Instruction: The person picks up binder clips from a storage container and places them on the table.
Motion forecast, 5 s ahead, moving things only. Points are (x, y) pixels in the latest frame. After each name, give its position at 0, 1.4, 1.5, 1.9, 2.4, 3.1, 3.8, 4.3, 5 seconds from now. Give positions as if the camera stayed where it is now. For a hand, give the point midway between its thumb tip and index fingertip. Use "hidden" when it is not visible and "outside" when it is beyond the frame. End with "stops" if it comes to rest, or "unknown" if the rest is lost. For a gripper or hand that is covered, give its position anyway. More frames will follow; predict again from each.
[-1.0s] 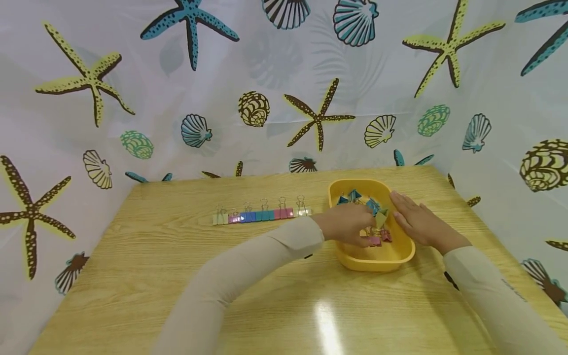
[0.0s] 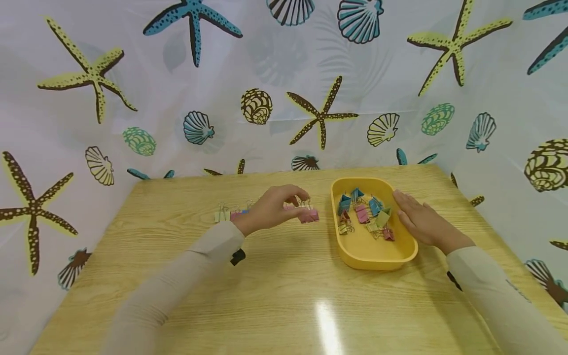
pink binder clip: (309, 216) (205, 218) stops
left hand: (309, 205) (210, 208) (211, 208) (213, 206) (215, 205) (214, 201) (259, 192) (326, 202) (400, 199)

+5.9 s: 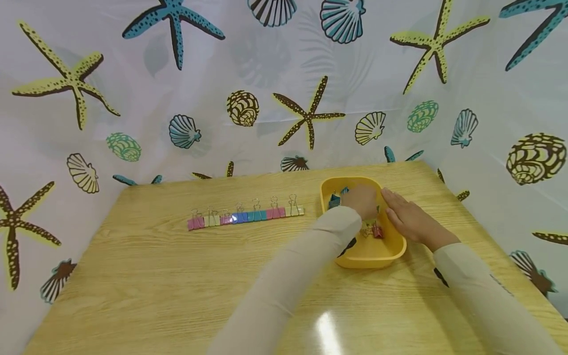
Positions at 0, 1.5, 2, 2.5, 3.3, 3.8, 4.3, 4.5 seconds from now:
large pale yellow binder clip: hidden hidden (374, 218) (375, 212) (358, 210) (327, 213) (299, 235) (298, 237)
left hand: (373, 206) (375, 205) (368, 201) (366, 199) (353, 193) (324, 195) (303, 214) (303, 217)

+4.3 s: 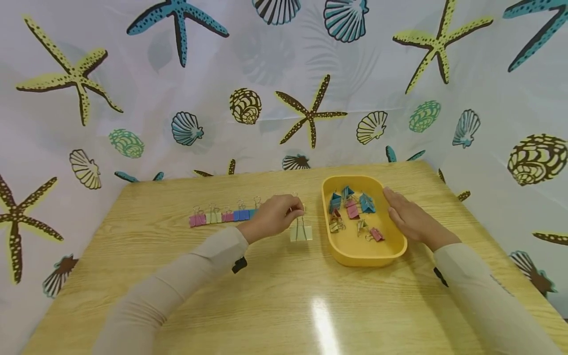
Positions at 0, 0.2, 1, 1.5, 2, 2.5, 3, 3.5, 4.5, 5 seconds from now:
left hand: (304, 212) (304, 215) (302, 216) (304, 217) (308, 208) (340, 189) (366, 175) (364, 184) (369, 196) (370, 190)

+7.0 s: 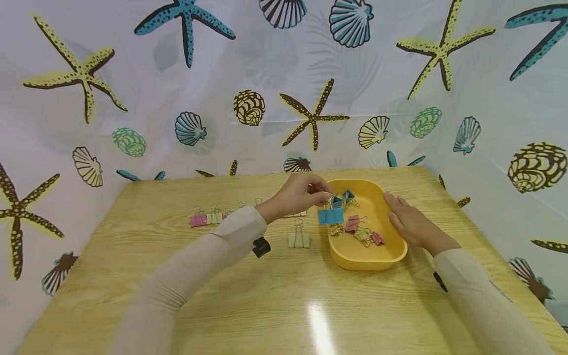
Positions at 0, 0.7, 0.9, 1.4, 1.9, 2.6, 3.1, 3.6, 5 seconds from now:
large blue binder clip: (331, 216) (274, 237) (273, 239) (278, 240) (280, 241) stops
left hand: (329, 195) (278, 217) (278, 219) (281, 219) (282, 220) (283, 219) (296, 202) (343, 189) (368, 210)

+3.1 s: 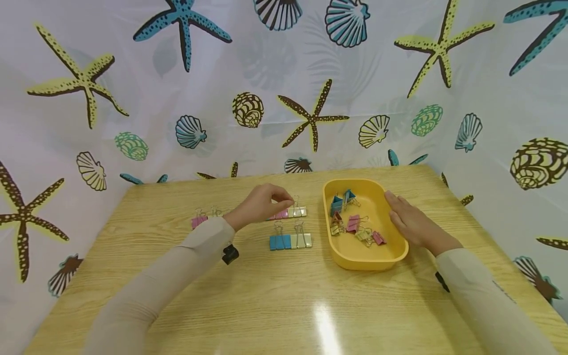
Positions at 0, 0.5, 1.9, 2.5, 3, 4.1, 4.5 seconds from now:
large pink binder clip: (353, 224) (353, 224) (353, 224) (354, 227) (356, 228) (361, 216) (339, 217)
left hand: (295, 202) (342, 189) (368, 209) (366, 215) (363, 218) (360, 208) (340, 208)

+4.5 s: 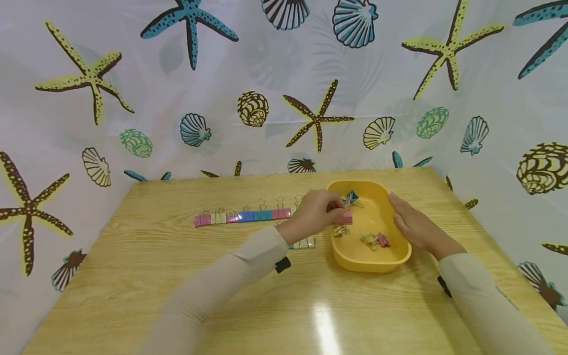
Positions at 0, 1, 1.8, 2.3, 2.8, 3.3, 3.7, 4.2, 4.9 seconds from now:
large pink binder clip: (343, 218) (259, 239) (262, 243) stops
left hand: (344, 209) (264, 224) (269, 226) (268, 226) (268, 221) (293, 209) (338, 198) (370, 191) (380, 218)

